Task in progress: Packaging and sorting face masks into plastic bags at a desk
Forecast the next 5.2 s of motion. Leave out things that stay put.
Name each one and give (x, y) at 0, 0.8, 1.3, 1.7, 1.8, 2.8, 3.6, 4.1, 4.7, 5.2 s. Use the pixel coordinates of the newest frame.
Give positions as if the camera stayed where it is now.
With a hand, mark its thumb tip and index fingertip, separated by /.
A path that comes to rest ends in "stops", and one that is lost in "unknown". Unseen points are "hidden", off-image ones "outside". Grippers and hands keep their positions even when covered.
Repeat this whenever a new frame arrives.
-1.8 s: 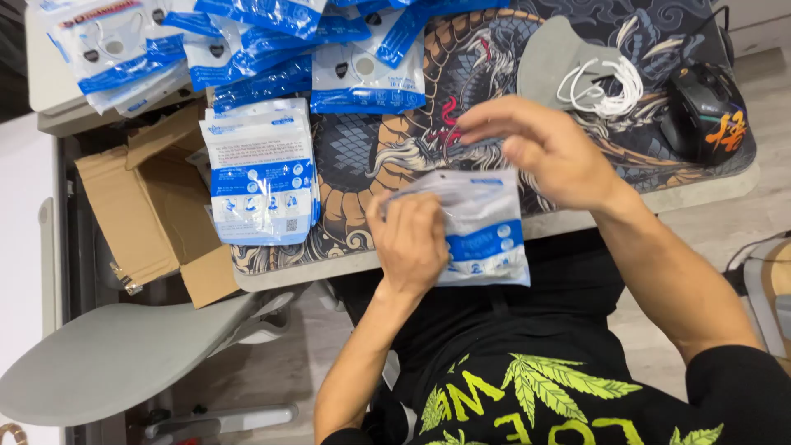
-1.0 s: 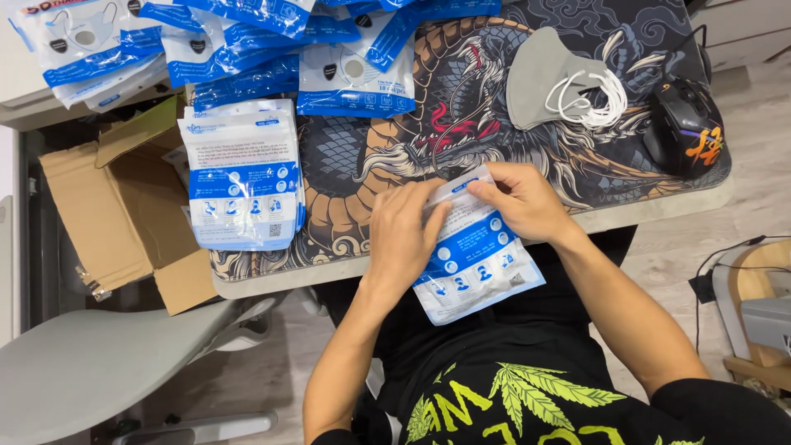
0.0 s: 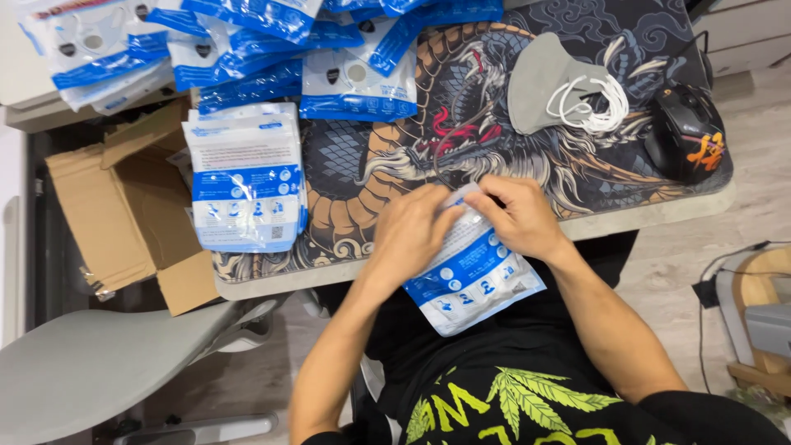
blue and white plastic mask bag: (467, 260) (459, 229) (422, 207) (453, 216) (465, 199) (437, 178) (437, 64) stops
left hand: (459, 209)/(451, 210) (418, 228)/(404, 230) (400, 218)/(399, 207) (437, 266)/(438, 228) (440, 280)/(465, 236) (433, 225)/(419, 207) (412, 206)/(393, 174) (416, 210)/(410, 188) (416, 212)/(416, 196) (419, 214)/(420, 198)
right hand: (469, 191)/(489, 210) (500, 154)/(495, 183) (470, 257)/(468, 185) (447, 303)/(464, 191) (461, 269)/(481, 181) (484, 216)/(478, 189) (485, 123)/(503, 72) (550, 77)/(561, 49) (516, 124)/(547, 85) (547, 106)/(552, 101)

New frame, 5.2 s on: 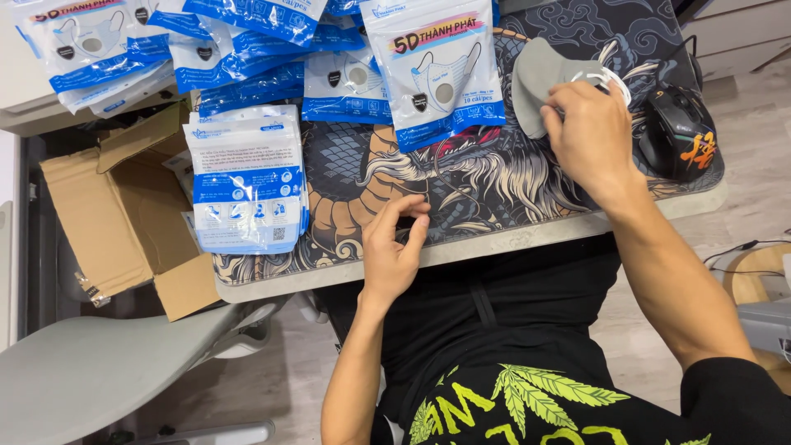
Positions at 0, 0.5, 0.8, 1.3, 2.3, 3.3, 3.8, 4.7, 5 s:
stack of gray face masks: (544, 82) (482, 178) (430, 208) (434, 214) (437, 212) (427, 200) (426, 193) (424, 200) (421, 201)
gray face mask: hidden (547, 84) (547, 84) (547, 84) (546, 77) (509, 171) (429, 194) hidden hidden
left hand: (423, 216)/(423, 200) (390, 250)/(411, 180) (411, 209)/(417, 232) (416, 216)/(418, 242) (417, 215)/(423, 235) (412, 206)/(422, 215) (405, 199)/(429, 202) (400, 202)/(400, 197) (400, 203)/(400, 198)
right hand: (545, 110)/(549, 105) (515, 204)/(524, 201) (467, 219)/(462, 217) (521, 124)/(550, 102) (528, 119)/(539, 115) (564, 183)/(570, 190) (471, 194)/(479, 204) (507, 135)/(528, 116) (527, 130)/(544, 110)

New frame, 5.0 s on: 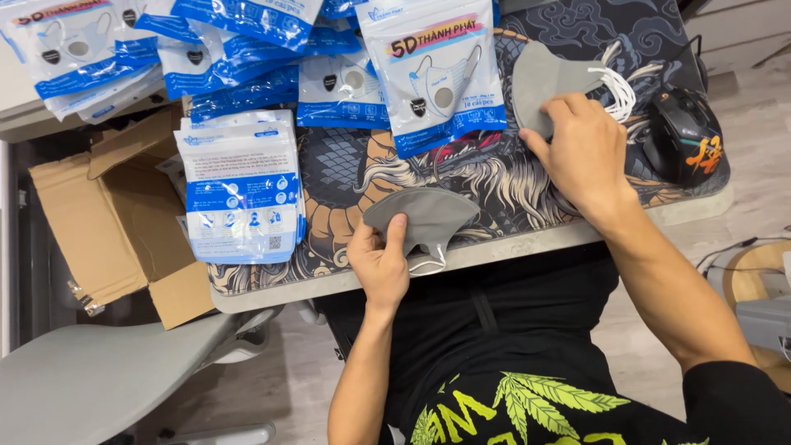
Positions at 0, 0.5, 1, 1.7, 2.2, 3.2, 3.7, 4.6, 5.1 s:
stack of gray face masks: (423, 218) (424, 219) (424, 220) (440, 222) (459, 229) (463, 305) (435, 223) stops
gray face mask: (545, 82) (545, 82) (547, 82) (449, 230) (468, 234) hidden hidden hidden hidden
gray face mask: hidden hidden hidden (553, 91) (553, 91) (553, 91) (553, 91) (563, 70) (431, 220)
left hand: (400, 213)/(400, 207) (400, 215)/(401, 209) (400, 217)/(401, 211) (405, 214)/(422, 225) (423, 235)/(438, 253) (418, 252)/(434, 288) (407, 216)/(420, 240) (401, 218)/(413, 213) (397, 218)/(414, 220)
right hand: (528, 134)/(546, 114) (528, 124)/(548, 114) (552, 114)/(553, 112) (486, 215)/(488, 226) (496, 199)/(499, 206) (483, 289)/(461, 286) (519, 159)/(532, 138) (621, 98)/(603, 122) (473, 202)/(475, 199)

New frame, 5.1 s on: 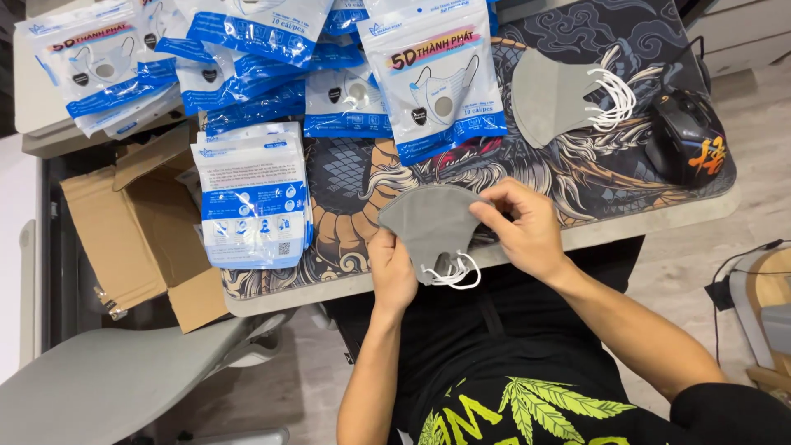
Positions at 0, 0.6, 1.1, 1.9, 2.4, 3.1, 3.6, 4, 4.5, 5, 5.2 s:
gray face mask: (550, 96) (550, 96) (550, 96) (562, 73) (424, 211) hidden hidden hidden hidden hidden hidden
gray face mask: hidden hidden hidden (544, 98) (544, 98) (544, 98) (546, 88) (532, 132) (430, 224) (429, 225) hidden
left hand: (400, 221)/(417, 223) (405, 228)/(417, 229) (418, 217)/(421, 226) (415, 216)/(422, 221) (381, 220)/(396, 211) (414, 210)/(420, 221) (417, 212)/(424, 216) (411, 210)/(416, 199) (410, 214)/(430, 214) (421, 213)/(425, 229) (419, 212)/(424, 226)
right hand: (473, 204)/(475, 201) (471, 205)/(476, 203) (512, 147)/(524, 135) (610, 95)/(607, 97) (463, 203)/(461, 209) (509, 143)/(528, 120) (546, 125)/(546, 119) (591, 177)/(562, 176) (463, 200)/(464, 205) (467, 197)/(470, 196) (500, 147)/(515, 126)

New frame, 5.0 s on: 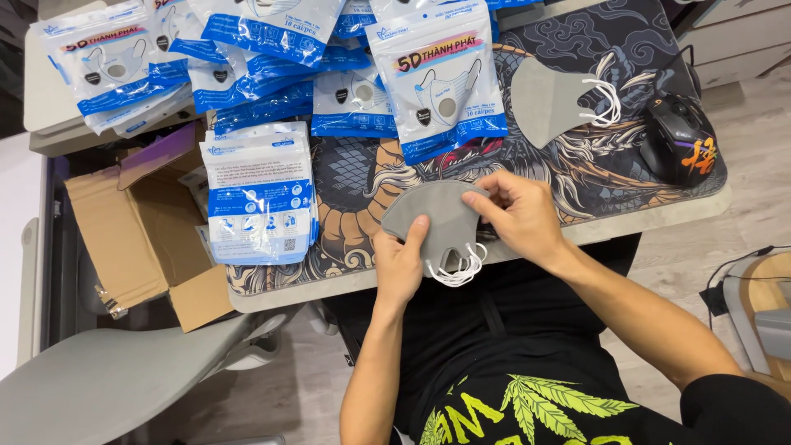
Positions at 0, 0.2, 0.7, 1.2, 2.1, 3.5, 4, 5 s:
gray face mask: (548, 100) (548, 100) (546, 91) (550, 88) (456, 214) hidden hidden hidden
gray face mask: hidden hidden hidden hidden (553, 94) (560, 63) (439, 219) (435, 217)
left hand: (426, 209)/(429, 225) (424, 208)/(428, 222) (427, 212)/(430, 222) (427, 212)/(433, 218) (412, 213)/(421, 200) (421, 216)/(430, 214) (423, 212)/(425, 203) (400, 222)/(415, 205)
right hand: (470, 195)/(473, 194) (501, 148)/(515, 127) (535, 139)/(544, 130) (549, 116)/(548, 122) (495, 200)/(489, 193) (583, 90)/(586, 96) (479, 205)/(466, 209) (469, 180)/(470, 176)

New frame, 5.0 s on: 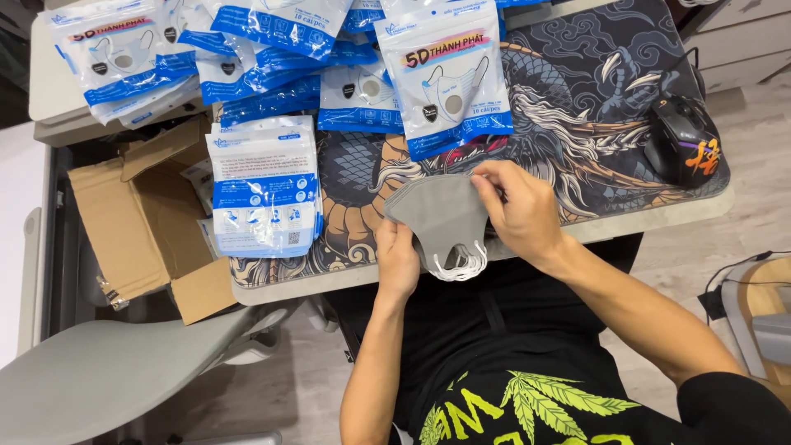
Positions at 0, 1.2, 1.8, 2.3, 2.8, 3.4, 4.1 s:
stack of gray face masks: (440, 214) (465, 292) (495, 224) (506, 236) (509, 243) stops
left hand: (404, 219)/(419, 202) (466, 263)/(462, 259) (494, 265)/(471, 215) (531, 307)/(489, 237) (538, 315)/(493, 247) (530, 313)/(493, 249) (522, 308)/(491, 250)
right hand: (474, 178)/(475, 173) (476, 288)/(461, 289) (491, 251)/(489, 197) (496, 279)/(509, 215) (497, 284)/(508, 218) (493, 287)/(511, 223) (491, 287)/(509, 223)

